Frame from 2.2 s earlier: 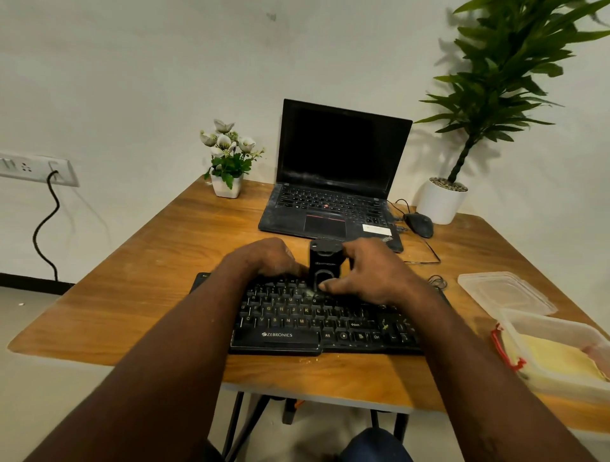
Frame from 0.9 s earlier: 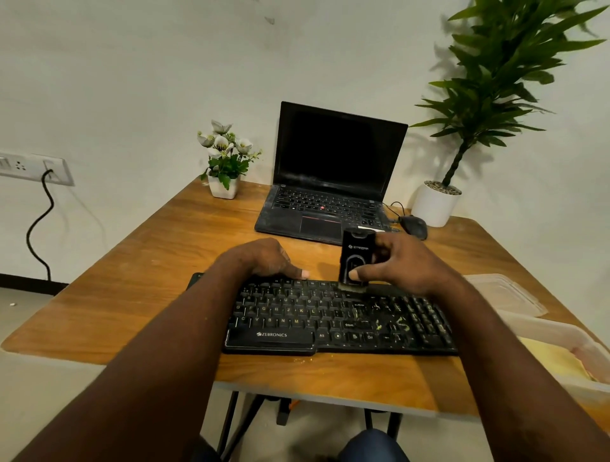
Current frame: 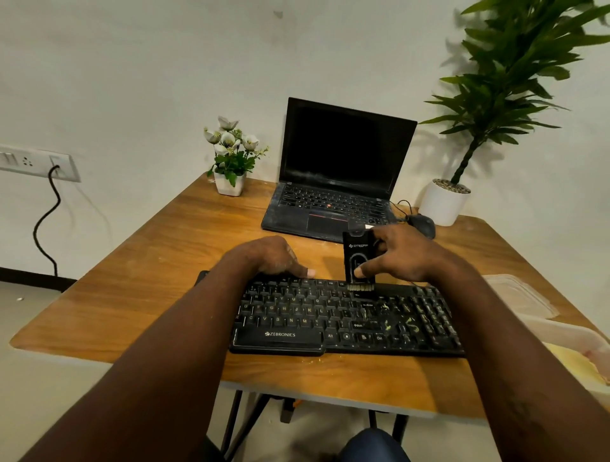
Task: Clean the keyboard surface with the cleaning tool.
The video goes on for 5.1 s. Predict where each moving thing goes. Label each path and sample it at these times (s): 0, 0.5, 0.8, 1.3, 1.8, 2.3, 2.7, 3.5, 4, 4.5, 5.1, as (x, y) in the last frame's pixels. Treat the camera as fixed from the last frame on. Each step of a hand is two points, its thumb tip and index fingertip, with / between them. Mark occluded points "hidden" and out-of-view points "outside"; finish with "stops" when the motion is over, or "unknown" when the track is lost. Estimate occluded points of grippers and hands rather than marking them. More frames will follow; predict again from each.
black keyboard cleaning brush: (359, 259) (345, 244) (345, 246) (317, 261) (355, 257) (355, 259) (346, 269) (365, 259) (311, 261) (311, 258) (344, 268)
left hand: (316, 275)/(297, 278) (317, 273)/(299, 277) (315, 274)/(297, 278) (302, 272)/(297, 275) (315, 275)/(298, 278) (316, 273)/(296, 278) (315, 274)/(295, 278) (315, 275)/(296, 282) (297, 274)/(293, 273) (297, 272)/(295, 275) (312, 272)/(296, 278)
right hand: (354, 271)/(356, 245) (348, 255)/(345, 245) (345, 258)/(342, 238) (317, 270)/(320, 244) (352, 269)/(356, 241) (354, 273)/(357, 246) (348, 282)/(348, 261) (357, 272)/(366, 242) (307, 279)/(314, 246) (303, 272)/(316, 241) (340, 283)/(344, 250)

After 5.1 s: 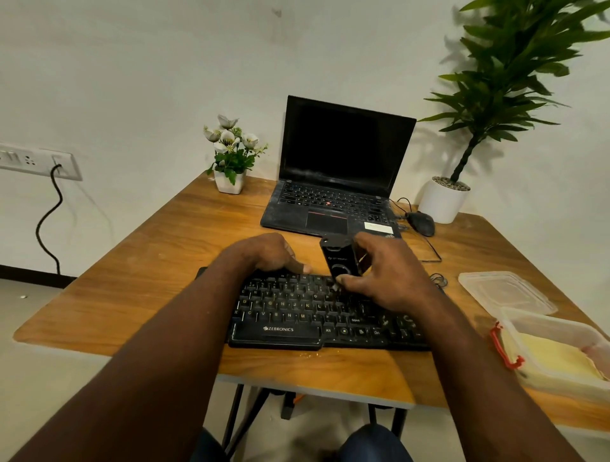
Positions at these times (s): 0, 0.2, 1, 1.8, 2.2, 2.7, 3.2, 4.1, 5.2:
black keyboard cleaning brush: (342, 264) (305, 274) (392, 292) (378, 288) (388, 296) (388, 281) (393, 293) (391, 290) (359, 285)
left hand: (311, 269)/(294, 274) (295, 268)/(293, 273) (327, 271)/(297, 273) (333, 272)/(294, 269) (328, 272)/(294, 272) (329, 272)/(294, 271) (332, 271)/(296, 277) (323, 356)/(298, 320) (294, 346)/(259, 359)
right hand: (338, 278)/(342, 246) (303, 294)/(307, 268) (385, 307)/(386, 278) (378, 308)/(369, 270) (388, 317)/(379, 284) (384, 300)/(382, 263) (384, 314)/(386, 280) (383, 303)/(393, 266) (350, 300)/(360, 265)

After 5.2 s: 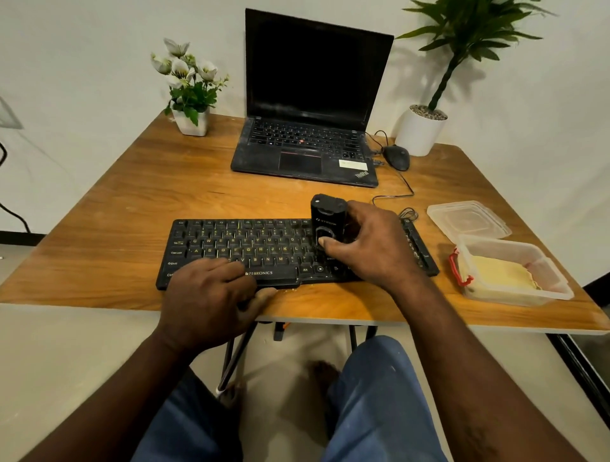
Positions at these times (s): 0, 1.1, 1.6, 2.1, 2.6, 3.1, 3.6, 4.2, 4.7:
black keyboard cleaning brush: (329, 225) (354, 233) (335, 252) (333, 229) (333, 248) (330, 256) (342, 213) (334, 205) (347, 216)
left hand: (270, 284)/(239, 298) (298, 291)/(268, 298) (310, 282)/(290, 284) stops
right hand: (320, 240)/(329, 206) (344, 247)/(360, 221) (336, 273)/(330, 240) (332, 246)/(329, 211) (337, 271)/(326, 234) (334, 278)/(323, 243) (338, 233)/(337, 200) (330, 221)/(333, 187) (344, 237)/(342, 202)

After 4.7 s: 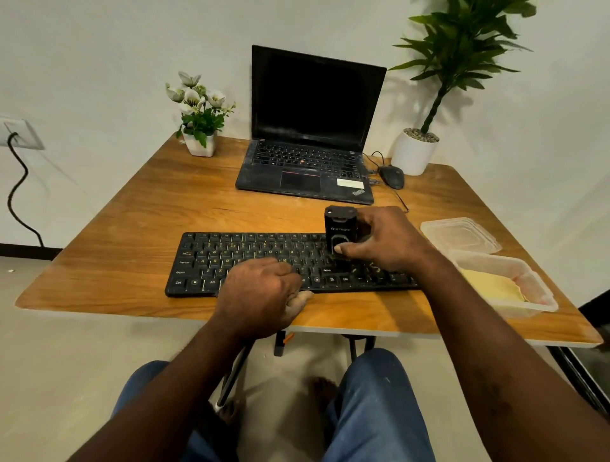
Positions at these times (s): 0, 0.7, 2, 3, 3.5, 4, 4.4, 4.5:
black keyboard cleaning brush: (341, 231) (334, 226) (353, 271) (371, 279) (376, 240) (378, 235) (382, 220) (380, 216)
left hand: (307, 294)/(286, 298) (326, 295)/(307, 296) (325, 292)/(306, 295) (323, 294)/(303, 297) (356, 291)/(335, 254) (350, 295)/(348, 268) stops
right hand: (339, 250)/(337, 218) (330, 241)/(334, 213) (346, 289)/(352, 257) (361, 291)/(370, 264) (365, 251)/(376, 230) (367, 246)/(378, 224) (370, 232)/(383, 213) (368, 226)/(383, 208)

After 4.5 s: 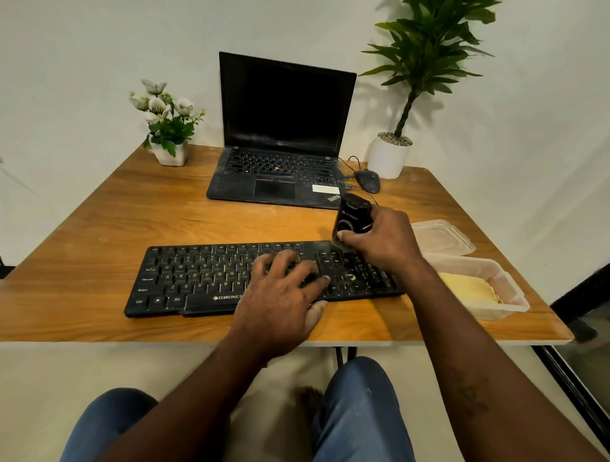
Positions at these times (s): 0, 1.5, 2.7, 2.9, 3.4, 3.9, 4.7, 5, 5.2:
black keyboard cleaning brush: (352, 222) (321, 221) (361, 226) (339, 246) (367, 234) (358, 258) (369, 243) (379, 247) (373, 263)
black Zebronics keyboard: (273, 274) (273, 274) (273, 274) (273, 274) (273, 274) (273, 274) (273, 274) (273, 274) (257, 276)
right hand: (340, 233)/(355, 213) (312, 232)/(325, 213) (351, 237)/(364, 217) (331, 261)/(338, 238) (356, 246)/(368, 223) (347, 274)/(355, 248) (353, 252)/(368, 233) (365, 255)/(380, 237) (361, 276)/(373, 252)

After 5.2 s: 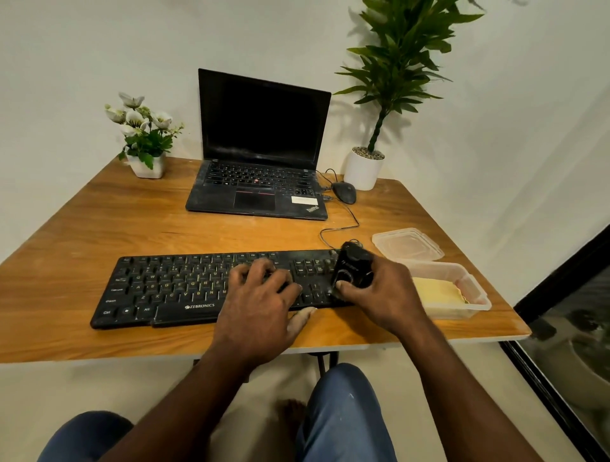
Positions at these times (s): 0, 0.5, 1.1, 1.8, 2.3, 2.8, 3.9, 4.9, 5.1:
black keyboard cleaning brush: (351, 270) (360, 265) (334, 247) (324, 243) (350, 240) (332, 273) (357, 267) (335, 246) (323, 230)
black Zebronics keyboard: (239, 285) (223, 286) (230, 287) (218, 291) stops
left hand: (311, 309)/(293, 292) (317, 302)/(279, 291) (319, 308)/(299, 274) (320, 308)/(288, 288) stops
right hand: (339, 282)/(350, 260) (348, 275)/(359, 253) (325, 259)/(335, 236) (314, 257)/(324, 238) (339, 250)/(350, 233) (322, 286)/(330, 259) (346, 276)/(360, 256) (331, 263)/(331, 236) (316, 241)/(323, 218)

